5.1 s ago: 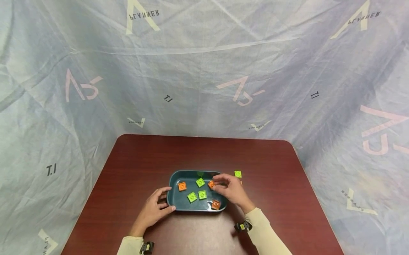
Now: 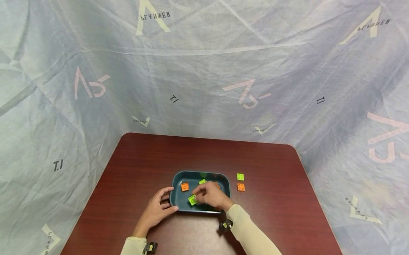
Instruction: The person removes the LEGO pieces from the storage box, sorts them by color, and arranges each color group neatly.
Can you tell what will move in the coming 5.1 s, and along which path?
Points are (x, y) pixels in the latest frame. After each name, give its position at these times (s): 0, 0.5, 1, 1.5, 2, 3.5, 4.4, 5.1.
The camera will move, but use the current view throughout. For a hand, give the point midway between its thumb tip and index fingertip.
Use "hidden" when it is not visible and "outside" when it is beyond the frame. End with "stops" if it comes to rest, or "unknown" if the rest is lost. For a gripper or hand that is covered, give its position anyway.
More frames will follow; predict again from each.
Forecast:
lime green square LEGO piece: (192, 200) (196, 194) (203, 192) (205, 188) (209, 187) (207, 202) (208, 207) (205, 208)
right hand: (193, 198) (198, 193) (205, 192) (207, 190) (211, 188) (207, 194) (205, 202) (206, 207)

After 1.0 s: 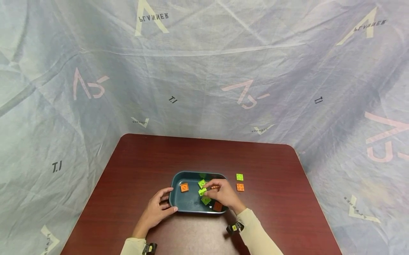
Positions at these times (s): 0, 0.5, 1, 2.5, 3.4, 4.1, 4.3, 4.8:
lime green square LEGO piece: (203, 192) (204, 188) (209, 187) (206, 203) (208, 207) (205, 208) (204, 208) (204, 203)
right hand: (204, 192) (206, 191) (210, 189) (207, 194) (204, 202) (206, 207) (206, 206) (204, 200)

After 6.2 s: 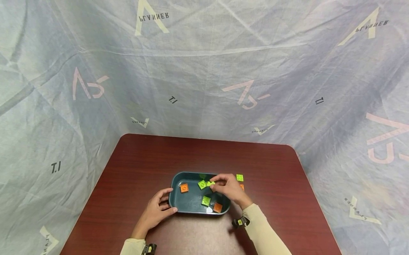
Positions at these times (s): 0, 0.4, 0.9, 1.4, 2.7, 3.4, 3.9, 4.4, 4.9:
lime green square LEGO piece: (211, 183) (214, 182) (221, 179) (234, 176) (247, 176) stops
right hand: (211, 185) (214, 183) (222, 179) (236, 176) (250, 176) stops

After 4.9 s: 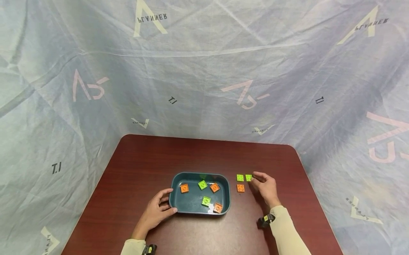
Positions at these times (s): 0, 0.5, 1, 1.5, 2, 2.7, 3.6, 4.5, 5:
lime green square LEGO piece: (206, 201) (206, 201) (206, 201) (206, 201) (206, 201) (206, 201) (207, 202) (204, 208) (203, 209)
right hand: (253, 176) (244, 175) (229, 179) (219, 183) (212, 186) (207, 191) (205, 196) (202, 205) (202, 207)

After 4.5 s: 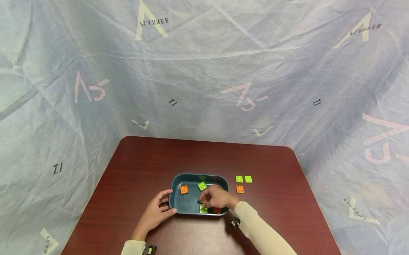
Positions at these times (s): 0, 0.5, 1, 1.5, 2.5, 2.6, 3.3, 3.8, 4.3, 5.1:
lime green square LEGO piece: (203, 209) (203, 210) (203, 210) (201, 209) (203, 201) (203, 199) (207, 192) (212, 190) (217, 185) (229, 181)
right hand: (202, 206) (202, 208) (201, 208) (201, 209) (205, 201) (205, 199) (208, 192) (212, 189) (218, 185) (231, 181)

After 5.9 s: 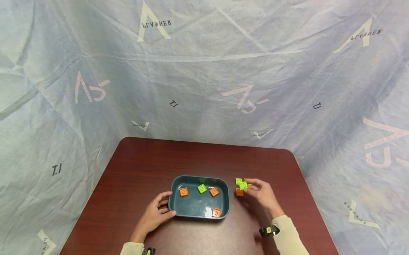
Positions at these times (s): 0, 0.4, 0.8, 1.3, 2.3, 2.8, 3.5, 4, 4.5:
lime green square LEGO piece: (243, 185) (249, 185) (254, 182) stops
right hand: (245, 186) (250, 185) (257, 182) (262, 182) stops

